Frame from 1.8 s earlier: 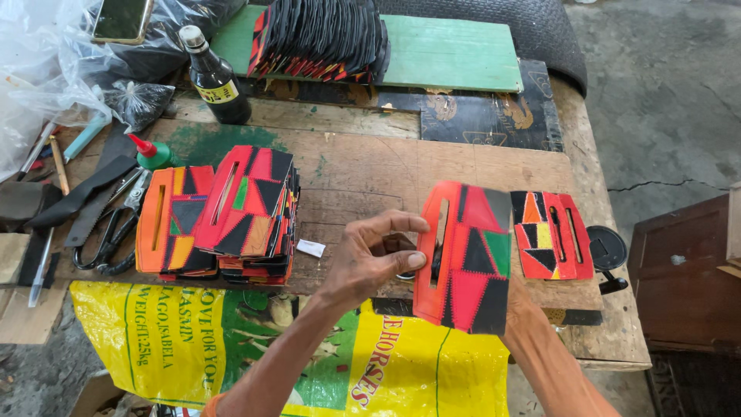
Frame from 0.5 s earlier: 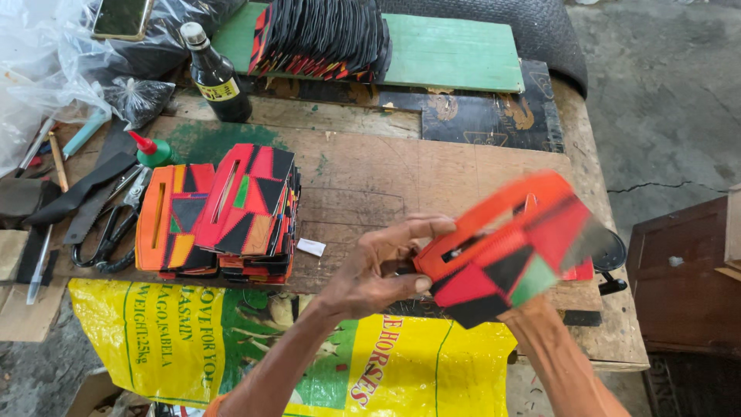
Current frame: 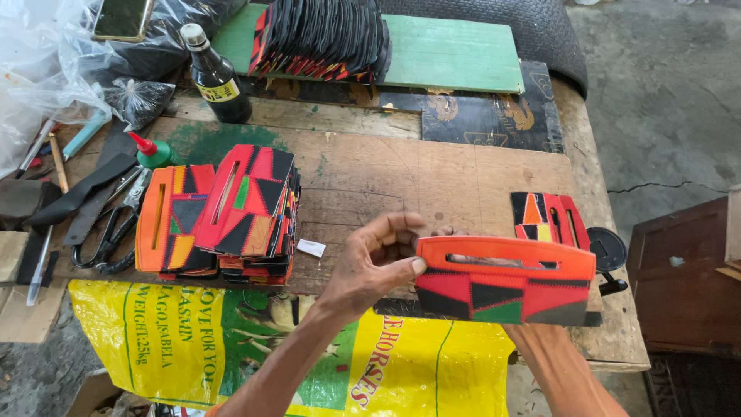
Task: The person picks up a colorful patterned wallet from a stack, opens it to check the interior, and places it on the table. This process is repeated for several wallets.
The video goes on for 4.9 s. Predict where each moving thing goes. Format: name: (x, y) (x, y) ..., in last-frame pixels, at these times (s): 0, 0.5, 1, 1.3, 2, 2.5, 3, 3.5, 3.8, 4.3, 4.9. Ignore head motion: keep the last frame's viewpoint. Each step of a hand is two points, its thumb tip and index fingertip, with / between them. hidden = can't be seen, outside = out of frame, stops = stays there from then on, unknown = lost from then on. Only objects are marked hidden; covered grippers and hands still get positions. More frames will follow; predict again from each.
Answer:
patchwork wallet panel with orange slotted edge: (504, 280) (492, 315) (484, 330) (481, 329) (508, 182) (538, 209) (531, 211) (523, 225) stops
small dark applicator: hidden hidden hidden hidden (605, 266) (602, 274) (599, 271) (623, 276) (580, 251) (425, 250) hidden
left hand: (421, 266)/(423, 229) (425, 250)/(427, 245) (430, 257)/(433, 249) (436, 259)/(437, 252) (498, 182)/(504, 165) (557, 261)/(560, 252) (535, 272)/(546, 265) (508, 284)/(530, 266) (199, 182)/(211, 178) (246, 212)/(213, 178) (265, 193)/(289, 135)
right hand: (508, 253)/(492, 238) (471, 257)/(460, 242) (464, 264)/(454, 256) (463, 263)/(452, 255) (616, 265)/(613, 266) (609, 279)/(612, 279) (608, 277)/(608, 277) (628, 278)/(628, 279) (587, 254)/(590, 252) (430, 253)/(427, 243) (415, 251)/(406, 253)

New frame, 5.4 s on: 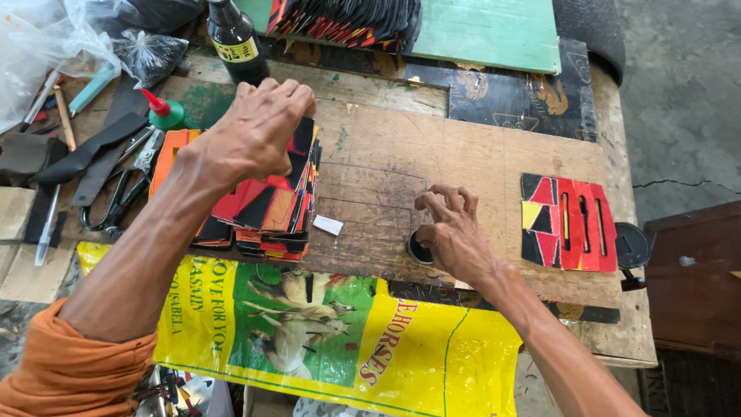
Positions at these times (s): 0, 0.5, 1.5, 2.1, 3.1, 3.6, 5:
red patchwork wallet panel with tan corner: (269, 182) (293, 135) (412, 230) (430, 250) (437, 253) (434, 247) (448, 218)
left hand: (281, 159)/(308, 114) (261, 112)/(269, 91) (397, 254)/(398, 204) (416, 272)/(421, 225) (420, 275)/(428, 227) (419, 267)/(423, 217) (441, 267)/(433, 188)
right hand: (431, 244)/(422, 247) (432, 247)/(425, 246) (445, 241)/(447, 231) (473, 226)/(466, 212) (483, 221)/(466, 204) (471, 241)/(457, 221) (470, 262)/(458, 244)

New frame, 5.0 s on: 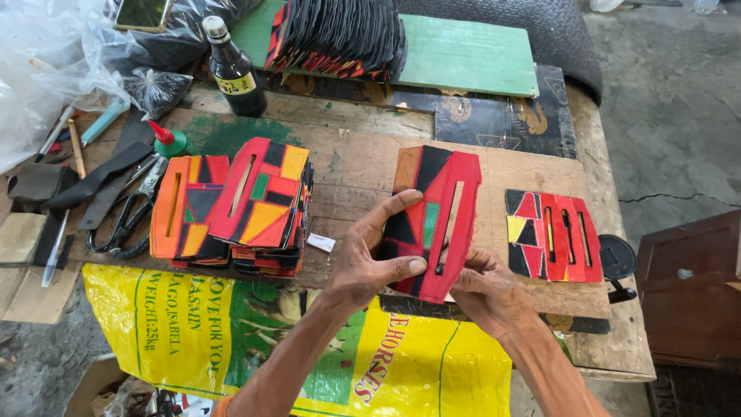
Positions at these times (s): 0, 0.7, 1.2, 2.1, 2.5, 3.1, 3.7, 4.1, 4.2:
red patchwork wallet panel with tan corner: (431, 225) (449, 236) (469, 238) (434, 273) (442, 232) (439, 252) (479, 279) stops
small dark applicator: hidden hidden hidden (496, 279) (488, 247) (520, 214) hidden hidden hidden
left hand: (427, 270)/(418, 199) (430, 288)/(433, 216) (432, 286)/(440, 231) (399, 252)/(425, 242) (387, 201)/(378, 187) (423, 247)/(433, 205) (435, 259)/(439, 214) stops
right hand: (458, 268)/(447, 252) (466, 281)/(444, 257) (485, 281)/(445, 239) (503, 289)/(499, 281) (493, 256)/(493, 248) (535, 223)/(533, 217) (485, 262)/(470, 252) (485, 267)/(465, 256) (485, 267)/(463, 256)

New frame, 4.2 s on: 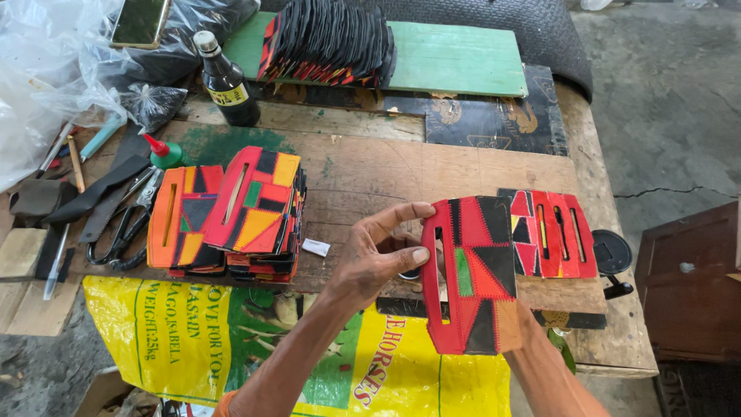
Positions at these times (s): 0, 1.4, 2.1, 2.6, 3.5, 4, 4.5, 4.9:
red patchwork wallet panel with tan corner: (471, 276) (468, 281) (465, 281) (465, 281) (469, 263) (473, 254) (479, 246) (488, 249)
left hand: (426, 258)/(429, 214) (427, 263)/(431, 217) (426, 266)/(434, 214) (425, 261)/(431, 209) (426, 284)/(432, 207) (424, 267)/(430, 219) (428, 297)/(440, 206) (430, 302)/(446, 210)
right hand: (476, 263)/(455, 253) (481, 247)/(461, 236) (476, 240)/(454, 233) (468, 248)/(449, 240) (470, 252)/(453, 239) (467, 257)/(453, 243) (486, 245)/(461, 239) (490, 236)/(468, 228)

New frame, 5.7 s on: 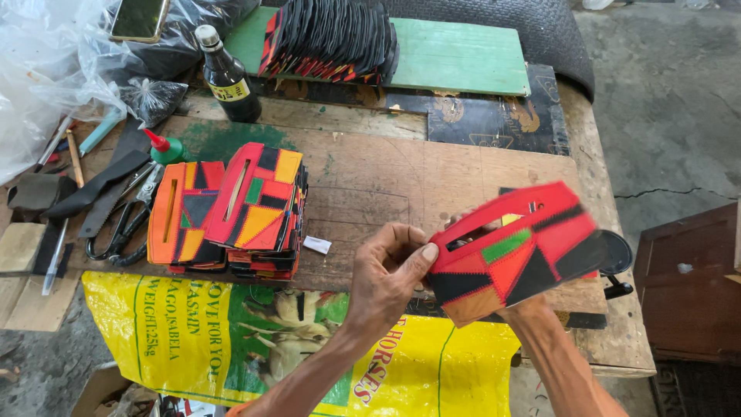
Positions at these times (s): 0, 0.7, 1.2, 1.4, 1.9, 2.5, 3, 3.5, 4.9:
red patchwork wallet panel with tan corner: (515, 251) (517, 295) (508, 321) (508, 321) (509, 322) (525, 149) (510, 214) (511, 215) (504, 225)
small dark applicator: hidden hidden hidden hidden hidden (590, 258) (581, 271) (581, 271) hidden
left hand: (434, 249)/(430, 243) (438, 269)/(435, 245) (437, 280)/(436, 251) (436, 279)/(438, 251) (444, 281)/(447, 251) (519, 176)/(521, 170) (521, 263)/(524, 256) (512, 274)/(519, 267) (252, 233)/(198, 184)
right hand: (499, 240)/(484, 225) (543, 254)/(521, 241) (476, 249)/(465, 239) (486, 251)/(465, 239) (483, 254)/(469, 242) (602, 260)/(598, 263) (590, 276)/(589, 271) (590, 275)/(589, 272) (412, 250)/(406, 253)

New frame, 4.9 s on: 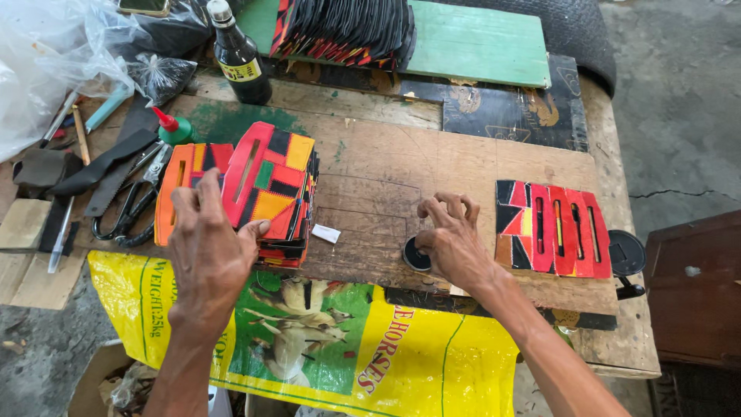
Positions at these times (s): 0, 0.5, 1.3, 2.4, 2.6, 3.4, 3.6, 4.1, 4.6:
red patchwork wallet panel with yellow patches: (266, 180) (273, 174) (300, 205) (411, 270) (415, 270) (420, 270) (422, 267) (423, 254) (440, 230)
left hand: (266, 225)/(214, 172) (243, 202)/(227, 191) (274, 187)/(234, 150) (415, 281)/(412, 227) (418, 281)/(415, 228) (423, 281)/(421, 228) (424, 280)/(423, 225) (427, 266)/(422, 213) (437, 282)/(434, 207)
right hand: (426, 248)/(419, 250) (425, 252)/(417, 252) (432, 253)/(426, 249) (457, 243)/(447, 229) (457, 238)/(447, 223) (465, 233)/(446, 218) (463, 243)/(444, 228) (458, 268)/(440, 246) (476, 249)/(462, 236)

